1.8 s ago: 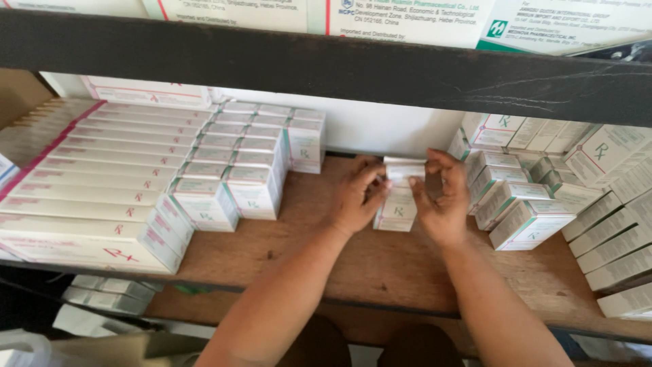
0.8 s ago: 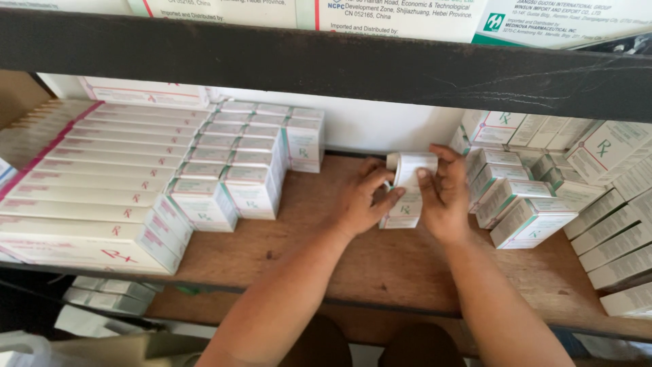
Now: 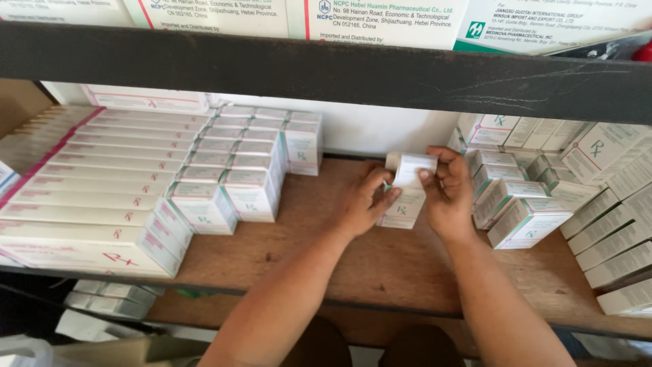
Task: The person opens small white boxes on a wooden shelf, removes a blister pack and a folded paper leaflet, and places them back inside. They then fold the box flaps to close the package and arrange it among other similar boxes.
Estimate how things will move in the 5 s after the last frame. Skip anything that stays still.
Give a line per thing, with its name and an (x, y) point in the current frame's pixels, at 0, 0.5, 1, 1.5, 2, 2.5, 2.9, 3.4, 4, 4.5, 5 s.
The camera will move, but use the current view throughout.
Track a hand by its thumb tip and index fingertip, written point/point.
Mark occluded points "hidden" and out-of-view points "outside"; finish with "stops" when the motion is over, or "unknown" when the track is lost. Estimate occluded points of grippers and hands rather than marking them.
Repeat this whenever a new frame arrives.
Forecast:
blister pack with folded paper leaflet: (414, 170) (410, 169) (412, 169) (416, 165) (418, 164) (417, 168) (413, 166) (415, 161) (415, 165) (414, 158) (410, 157)
right hand: (421, 172)/(429, 151) (411, 177)/(418, 155) (412, 177)/(421, 156) (417, 176)/(431, 147) (412, 179)/(435, 138) (411, 182)/(437, 138) (409, 178)/(429, 139) (407, 180)/(458, 127) (415, 179)/(442, 134) (413, 173)/(441, 128) (413, 172)/(426, 134)

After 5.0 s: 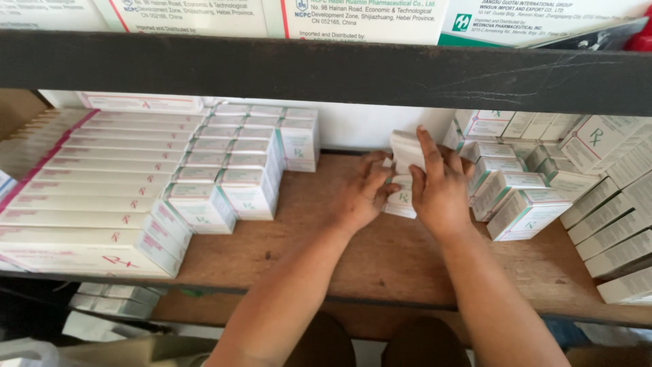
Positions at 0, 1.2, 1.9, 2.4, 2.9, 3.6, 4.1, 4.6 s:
left hand: (398, 185)/(389, 174) (401, 184)/(393, 169) (401, 186)/(393, 170) (402, 186)/(395, 168) (402, 191)/(386, 159) (402, 189)/(384, 162) stops
right hand: (412, 168)/(423, 130) (422, 171)/(451, 120) (416, 170)/(430, 133) (417, 167)/(444, 127) (417, 168)/(438, 150) (413, 170)/(423, 165) (419, 165)/(419, 163) (418, 169)/(424, 168)

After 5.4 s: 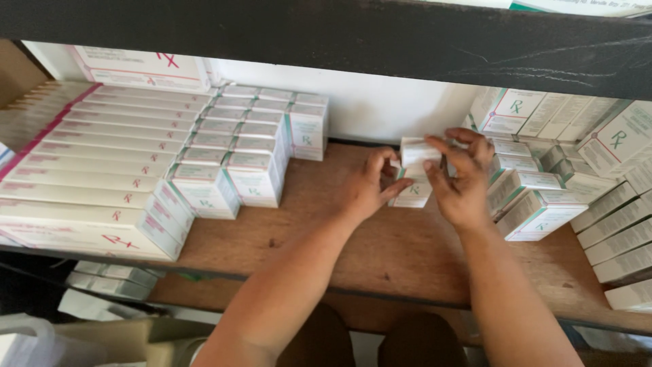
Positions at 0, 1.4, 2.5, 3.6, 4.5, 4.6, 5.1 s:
small white and green Rx box: (412, 186) (414, 186) (416, 184) (421, 191) (424, 193) (425, 196) (416, 188)
blister pack with folded paper leaflet: (419, 154) (422, 161) (421, 158) (427, 166) (426, 172) (425, 170) (418, 165)
left hand: (411, 185)/(392, 156) (413, 185)/(394, 158) (410, 181)/(403, 153) (413, 195)/(401, 155) (415, 197)/(417, 157) (415, 198)/(417, 157) (405, 188)/(408, 155)
right hand: (428, 163)/(432, 140) (428, 161)/(432, 154) (444, 163)/(439, 154) (441, 171)/(441, 165) (449, 164)/(446, 169) (450, 160)/(448, 171) (440, 172)/(430, 165)

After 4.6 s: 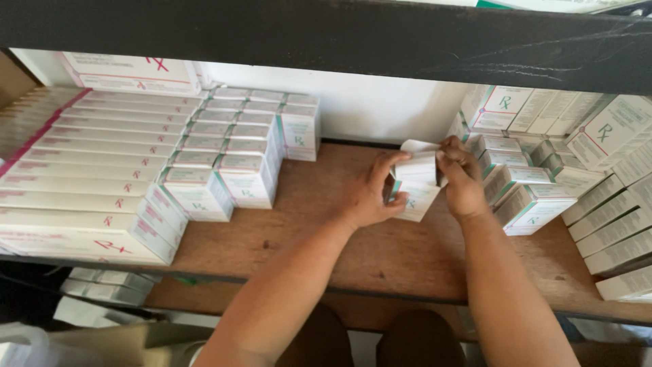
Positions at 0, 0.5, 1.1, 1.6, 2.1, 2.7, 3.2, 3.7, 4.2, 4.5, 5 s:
small white and green Rx box: (416, 194) (407, 186) (409, 182) (407, 181) (405, 179) (398, 179) (405, 177) stops
left hand: (406, 196)/(406, 155) (397, 187)/(398, 153) (394, 186)/(396, 146) (396, 188)/(396, 149) (393, 185)/(391, 155) (390, 186)/(387, 150) (393, 183)/(398, 157) (393, 183)/(397, 163) (393, 184)/(383, 150) (392, 181)/(394, 160) (393, 181)/(389, 158)
right hand: (440, 157)/(438, 169) (430, 170)/(420, 163) (431, 166)/(429, 156) (420, 161)/(421, 149) (413, 167)/(410, 153) (403, 171)/(401, 164) (418, 156)/(443, 115) (435, 146)/(414, 141) (419, 159)/(420, 137) (417, 159)/(419, 133) (418, 156)/(415, 156)

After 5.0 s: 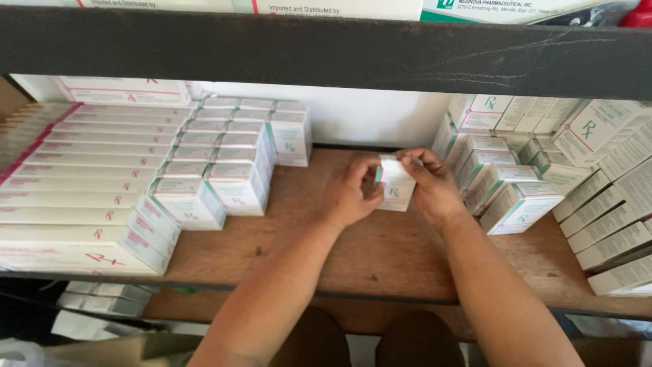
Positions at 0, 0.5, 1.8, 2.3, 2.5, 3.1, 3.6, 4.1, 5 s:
small white and green Rx box: (395, 186) (390, 189) (391, 196) (388, 198) (389, 196) (393, 202) (395, 226) (396, 227) (342, 195)
left hand: (384, 185)/(379, 162) (377, 169)/(373, 160) (373, 169)/(370, 167) (368, 174)/(372, 163) (367, 173)/(372, 161) (378, 179)/(380, 170) (375, 203)/(381, 195) (377, 227)/(382, 211) (346, 216)/(319, 186)
right hand: (408, 159)/(405, 160) (400, 163)/(395, 161) (395, 163)/(393, 164) (401, 171)/(400, 165) (402, 170)/(400, 164) (385, 180)/(401, 174) (396, 220)/(410, 199) (401, 225)/(411, 214) (355, 227)/(371, 190)

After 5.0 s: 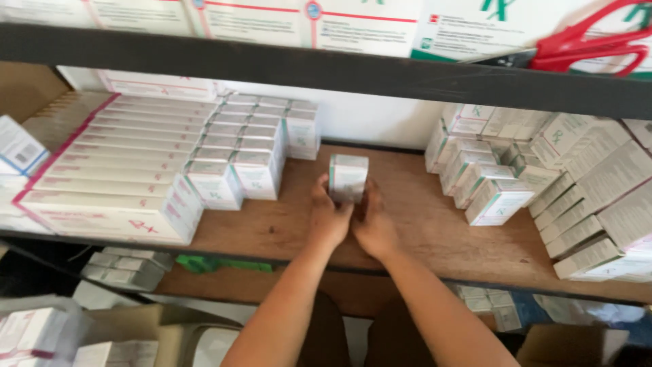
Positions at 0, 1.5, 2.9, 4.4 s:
small white and green Rx box: (347, 179) (301, 141) stops
small white and green Rx box: (498, 202) (498, 202) (384, 207) (377, 210)
left hand: (349, 200)/(327, 174) (449, 269)/(443, 239) (388, 228)/(378, 179) (376, 221)/(378, 189)
right hand: (356, 212)/(371, 180) (426, 283)/(422, 259) (401, 215)/(404, 192) (390, 219)/(388, 215)

